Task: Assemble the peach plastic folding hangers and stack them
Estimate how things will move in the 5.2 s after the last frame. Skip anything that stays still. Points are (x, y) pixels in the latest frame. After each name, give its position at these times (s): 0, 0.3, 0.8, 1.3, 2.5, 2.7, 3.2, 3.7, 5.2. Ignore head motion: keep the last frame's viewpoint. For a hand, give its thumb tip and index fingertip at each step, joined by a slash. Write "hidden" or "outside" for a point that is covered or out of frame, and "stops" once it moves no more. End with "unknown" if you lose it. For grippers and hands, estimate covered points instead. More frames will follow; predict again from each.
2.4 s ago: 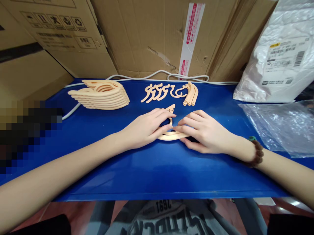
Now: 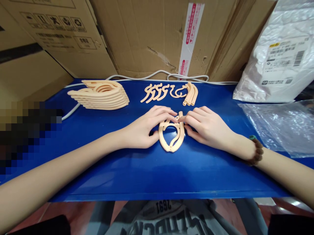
peach folding hanger: (172, 133) (176, 132) (172, 130) (172, 118) (94, 77) (98, 83) (99, 85) stops
left hand: (160, 130)/(178, 124) (165, 138)/(178, 123) (172, 145)/(174, 120) (168, 129)/(173, 106) (99, 93)/(94, 53) (100, 95)/(96, 57) (101, 98)/(99, 62) (100, 98)/(98, 60) (90, 77)/(89, 74)
right hand: (185, 126)/(183, 123) (180, 136)/(179, 122) (179, 146)/(175, 121) (186, 118)/(188, 122) (184, 129)/(178, 123) stops

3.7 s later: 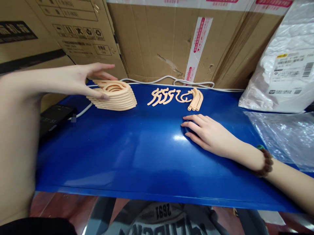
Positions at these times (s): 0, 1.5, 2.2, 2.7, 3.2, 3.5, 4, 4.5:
left hand: (112, 100)/(113, 66) (106, 81)/(103, 78) unknown
right hand: (187, 135)/(182, 127) (187, 134)/(182, 127) (187, 135)/(182, 127) (187, 135)/(182, 127) (187, 135)/(182, 127) (187, 135)/(181, 127) (188, 136)/(182, 127) (192, 120)/(189, 105)

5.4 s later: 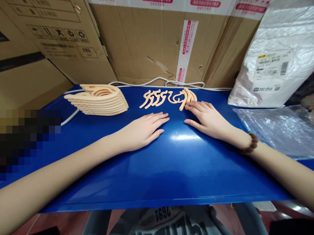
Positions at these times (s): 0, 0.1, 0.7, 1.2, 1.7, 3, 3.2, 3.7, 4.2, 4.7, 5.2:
peach curved hanger arm: (189, 97) (190, 97) (192, 99) (191, 99) (196, 101) (176, 127) (176, 128) (176, 128) (179, 129) (182, 132) (186, 133)
peach curved hanger arm: (194, 97) (194, 97) (196, 98) (195, 98) (199, 100) (176, 123) (176, 124) (176, 123) (179, 125) (182, 127) (185, 128)
right hand: (185, 121)/(184, 108) (186, 121)/(184, 108) (189, 115)/(189, 106) (188, 116)/(188, 109) (193, 112)/(198, 108) (191, 133)/(186, 130) (190, 133)/(187, 129) (187, 133)/(183, 126) (188, 134)/(184, 129) (183, 102)/(185, 103) (178, 90)/(177, 94)

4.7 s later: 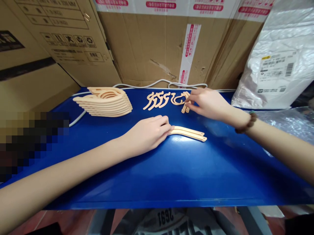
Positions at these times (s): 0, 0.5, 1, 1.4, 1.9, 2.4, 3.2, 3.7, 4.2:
peach curved hanger arm: (185, 134) (189, 136) (187, 136) (186, 136) (185, 133) (150, 129) (154, 126) (155, 127) (158, 128)
peach curved hanger arm: (185, 129) (188, 130) (186, 131) (192, 132) stops
peach hanger hook: (179, 97) (178, 96) (181, 97) (187, 108) (190, 108) (192, 107) (189, 110) (189, 111) (192, 112)
left hand: (171, 132)/(172, 131) (172, 134)/(172, 133) (170, 135)/(170, 136) (173, 139)/(168, 135) (169, 128)/(165, 128) (157, 105)/(158, 112) (168, 127)/(167, 127) (170, 129)/(169, 127) (172, 130)/(170, 127)
right hand: (186, 104)/(187, 105) (180, 92)/(180, 95) (184, 106)/(184, 109) (185, 114)/(184, 117) (186, 114)/(185, 113) (187, 113)/(187, 111) (184, 117)/(186, 112) (183, 118)/(186, 113) (186, 116)/(188, 113)

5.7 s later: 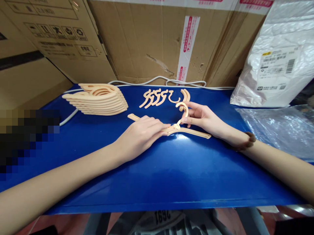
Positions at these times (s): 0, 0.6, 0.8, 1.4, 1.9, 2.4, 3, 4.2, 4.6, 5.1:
peach curved hanger arm: (151, 126) (151, 126) (151, 126) (150, 126) (151, 126) (150, 126) (150, 126) (148, 139) stops
peach hanger hook: (185, 113) (186, 113) (186, 112) (186, 112) (187, 111) (187, 112) (187, 112) (167, 108) (167, 111) (169, 114)
left hand: (166, 132)/(170, 127) (165, 134)/(170, 128) (166, 134)/(171, 127) (165, 133)/(170, 128) (165, 133)/(170, 126) (165, 132)/(170, 124) (165, 131)/(170, 124) (166, 123)/(167, 123) (166, 121)/(169, 126) (169, 124)/(169, 132)
right hand: (182, 121)/(175, 106) (181, 121)/(175, 103) (181, 120)/(175, 102) (182, 118)/(176, 99) (183, 118)/(177, 97) (183, 119)/(177, 100) (181, 120)/(176, 101) (180, 125)/(178, 127) (174, 134)/(178, 133) (174, 134)/(178, 131)

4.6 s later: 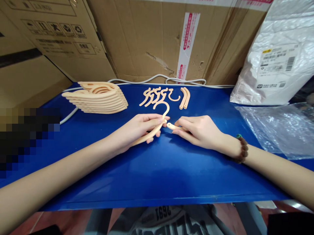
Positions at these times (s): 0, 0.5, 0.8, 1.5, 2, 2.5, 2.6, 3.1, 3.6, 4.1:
peach hanger hook: (167, 109) (170, 112) (171, 112) (169, 110) (170, 112) (170, 112) (170, 112) (170, 110) (172, 111) (173, 112)
left hand: (167, 119)/(170, 123) (170, 121)/(170, 130) (170, 124)/(174, 124) (168, 122)/(173, 123) (169, 125)/(174, 125) (170, 127)/(174, 128) stops
right hand: (174, 132)/(179, 131) (174, 131)/(178, 129) (174, 132)/(176, 128) (175, 129)/(177, 126) (175, 132)/(177, 130) (175, 134)/(175, 132) (175, 135)/(175, 132) (174, 134)/(171, 131) (175, 134)/(173, 133) (175, 134)/(174, 132)

